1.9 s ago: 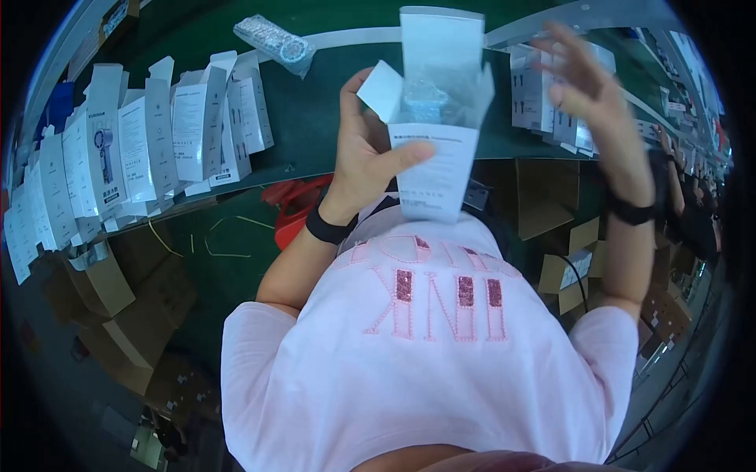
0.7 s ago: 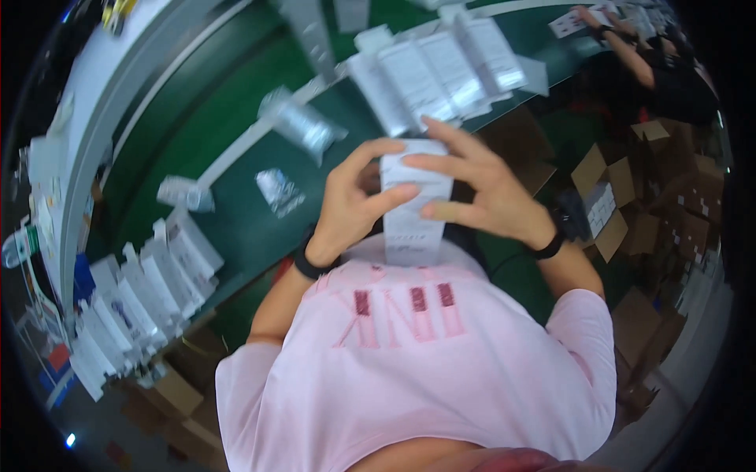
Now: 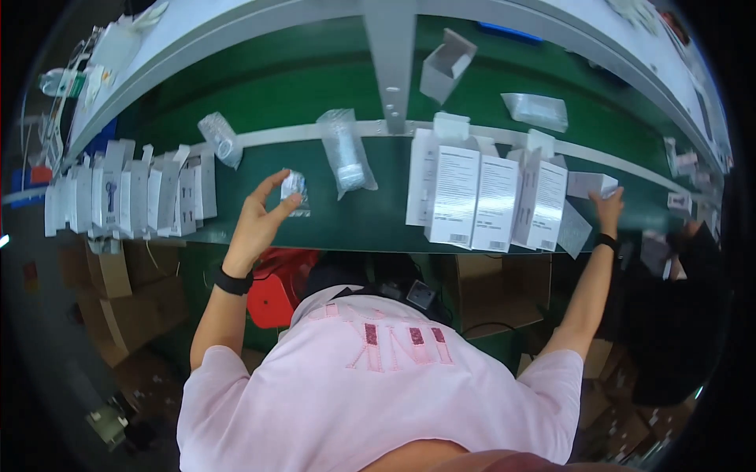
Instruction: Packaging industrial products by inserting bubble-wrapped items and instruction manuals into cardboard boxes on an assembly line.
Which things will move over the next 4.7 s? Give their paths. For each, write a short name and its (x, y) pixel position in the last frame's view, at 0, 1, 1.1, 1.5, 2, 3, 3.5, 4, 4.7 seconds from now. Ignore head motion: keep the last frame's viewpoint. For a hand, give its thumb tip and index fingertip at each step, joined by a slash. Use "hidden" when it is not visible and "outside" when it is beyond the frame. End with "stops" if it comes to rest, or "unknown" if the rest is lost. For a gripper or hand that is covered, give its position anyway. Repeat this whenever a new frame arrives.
white product box: (445, 68) (498, 146) (498, 128) (531, 260) (534, 351) (503, 386) (493, 396) (539, 274) (494, 197)
white product box: (496, 203) (496, 203) (496, 203) hidden hidden (389, 202) (427, 305) (326, 280) (331, 246)
white product box: (454, 195) (454, 195) (454, 195) (457, 228) (472, 191) stops
bubble-wrapped handheld fan: (221, 139) (230, 150) (230, 145) (229, 154) stops
left hand: (299, 197)/(289, 174) (243, 171)/(222, 155) (243, 166)/(214, 151) (439, 262)/(469, 259) (407, 285)/(431, 269) (388, 208)/(395, 198) (407, 317)/(421, 288) (322, 257)/(330, 237) (324, 214)/(359, 218)
right hand: (593, 191)/(621, 182) (566, 136)/(583, 134) (567, 143)/(575, 133) (580, 191)/(589, 196) (547, 398)/(555, 397) unknown

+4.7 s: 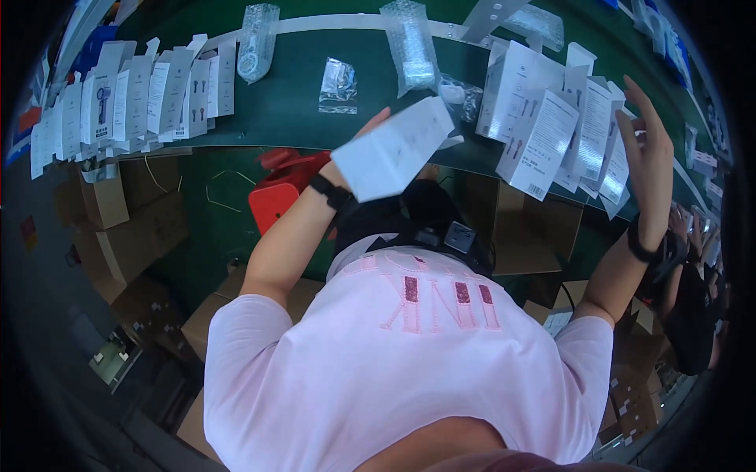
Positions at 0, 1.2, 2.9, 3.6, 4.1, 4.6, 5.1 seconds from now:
white product box: (393, 149) (226, 87) (327, 174) (279, 143) (289, 132) (299, 156) (290, 166)
bubble-wrapped handheld fan: (410, 47) (265, 68) (308, 94) (254, 98) (266, 79) (266, 94) (267, 113)
small clear accessory bag: (459, 97) hidden hidden (467, 98) outside (306, 105) hidden
left hand: (390, 109)/(430, 121) (244, 176)/(281, 93) (287, 89)/(326, 89) (262, 142)/(278, 96) (267, 122)/(267, 71) (279, 145)/(281, 81) (230, 159)/(238, 85)
right hand: (621, 114)/(627, 81) (263, 74)/(217, 29) (279, 59)/(288, 40) (453, 101)/(450, 83) outside (261, 100)/(276, 95) (276, 97)/(307, 36)

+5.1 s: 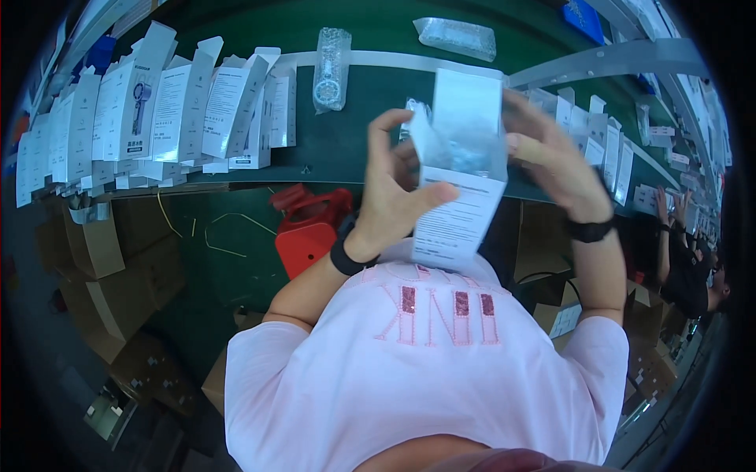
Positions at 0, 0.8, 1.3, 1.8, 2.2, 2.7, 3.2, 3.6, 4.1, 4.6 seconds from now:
white product box: (458, 201) (501, 219) (667, 224) (624, 171) (635, 173) stops
white product box: (553, 130) (553, 130) (553, 130) (553, 130) (553, 130) (553, 130) (553, 130) (553, 130) (565, 169) (531, 152)
bubble-wrapped handheld fan: hidden hidden (417, 31) (452, 44) (549, 121) (511, 143) (481, 143) (569, 208) (602, 244) (601, 219)
left hand: (458, 192)/(417, 116) (522, 201)/(520, 155) (394, 45)/(403, 6) (445, 74)/(432, 46) (527, 158)/(530, 120) (480, 197)/(479, 148) (461, 197)/(463, 164) (537, 241)/(545, 214) (583, 170)/(565, 109) (549, 173)/(523, 106)
right hand: (505, 143)/(495, 91) (536, 211)/(527, 175) (679, 237)/(690, 232) (626, 179)/(636, 181) (652, 211)/(671, 188) (542, 195)/(557, 176) (510, 173)/(518, 151) (608, 241)/(602, 142) (605, 224)/(605, 223) (601, 209)/(597, 199)

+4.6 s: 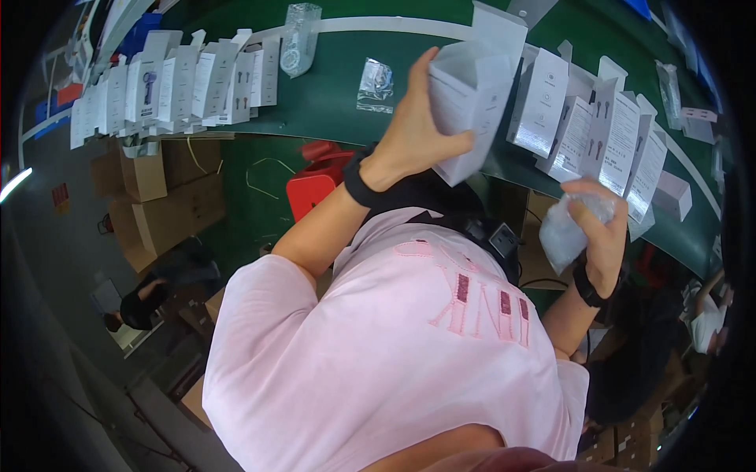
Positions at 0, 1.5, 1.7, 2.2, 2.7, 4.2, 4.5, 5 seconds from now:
white product box: (469, 112) (401, 158) (406, 122) (401, 144) (394, 163) (359, 169) (345, 172) (361, 167)
bubble-wrapped handheld fan: (572, 227) (476, 185) (474, 155) (565, 214) (434, 86) hidden hidden hidden
left hand: (473, 137)/(434, 50) (411, 87)/(433, 101) (430, 83)/(439, 108) (430, 98)/(450, 116) (395, 82)/(411, 114) (331, 67)/(397, 98) (332, 158)/(364, 88) (337, 162)/(366, 118)
right hand: (573, 210)/(572, 195) (441, 134)/(451, 106) (461, 105)/(478, 83) (593, 185)/(595, 173) (487, 10)/(514, 3) (364, 126)/(359, 118) (366, 137)/(352, 109) (363, 140)/(393, 99)

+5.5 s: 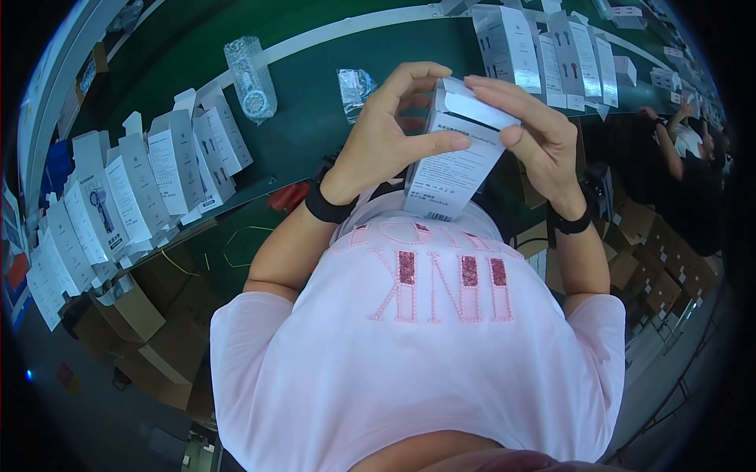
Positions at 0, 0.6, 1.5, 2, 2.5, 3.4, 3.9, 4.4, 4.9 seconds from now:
white product box: (456, 153) (529, 145) (633, 73) hidden hidden hidden hidden hidden hidden
white product box: hidden hidden outside outside (659, 69) (441, 119) (365, 171) (292, 171) (380, 112)
bubble-wrapped handheld fan: (250, 79) (250, 79) (250, 79) (250, 79) (250, 79) (250, 79) (261, 85) (349, 30) (492, 50)
left hand: (465, 152)/(446, 78) (522, 146)/(527, 98) (521, 62)/(490, 43) (524, 68)/(488, 48) (581, 111)/(537, 8) (443, 117)/(425, 99) (365, 181)/(347, 140) (250, 204)/(280, 150) (326, 97)/(354, 74)
right hand: (499, 121)/(482, 90) (531, 169)/(565, 101) (612, 61)/(632, 48) outside (680, 103)/(679, 105) (378, 7)/outside (250, 74)/(262, 50) (390, 12)/outside (546, 45)/outside

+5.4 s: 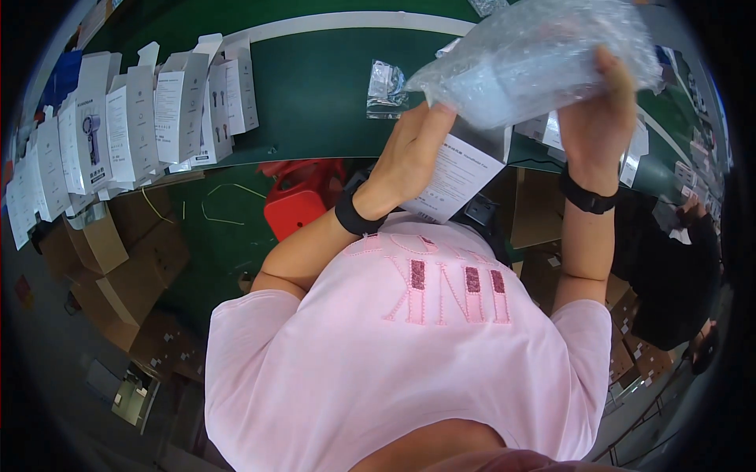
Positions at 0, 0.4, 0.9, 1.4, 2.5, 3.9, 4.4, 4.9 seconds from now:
white product box: (458, 171) (470, 178) (351, 134) (420, 138) (455, 180) (668, 237) (637, 173) (657, 175)
bubble-wrapped handheld fan: (537, 65) (513, 102) (338, 93) (416, 69) hidden hidden hidden hidden
bubble-wrapped handheld fan: hidden hidden hidden hidden hidden outside (480, 23) (579, 108)
small clear accessory bag: (449, 50) (449, 50) (449, 50) (487, 31) (483, 146) hidden hidden hidden
left hand: (451, 106)/(456, 103) (458, 123)/(471, 122) (310, 99)/(334, 83) (374, 65)/(411, 65) (451, 177)/(453, 116) outside (462, 36)/(450, 3) (562, 144)/(557, 88)
right hand: (627, 68)/(610, 44) (527, 112)/(510, 74) (472, 28)/(485, 27) (497, 17)/outside (475, 129)/(464, 79) (683, 254)/(696, 256) (638, 164)/(644, 173) (693, 189)/(702, 180)

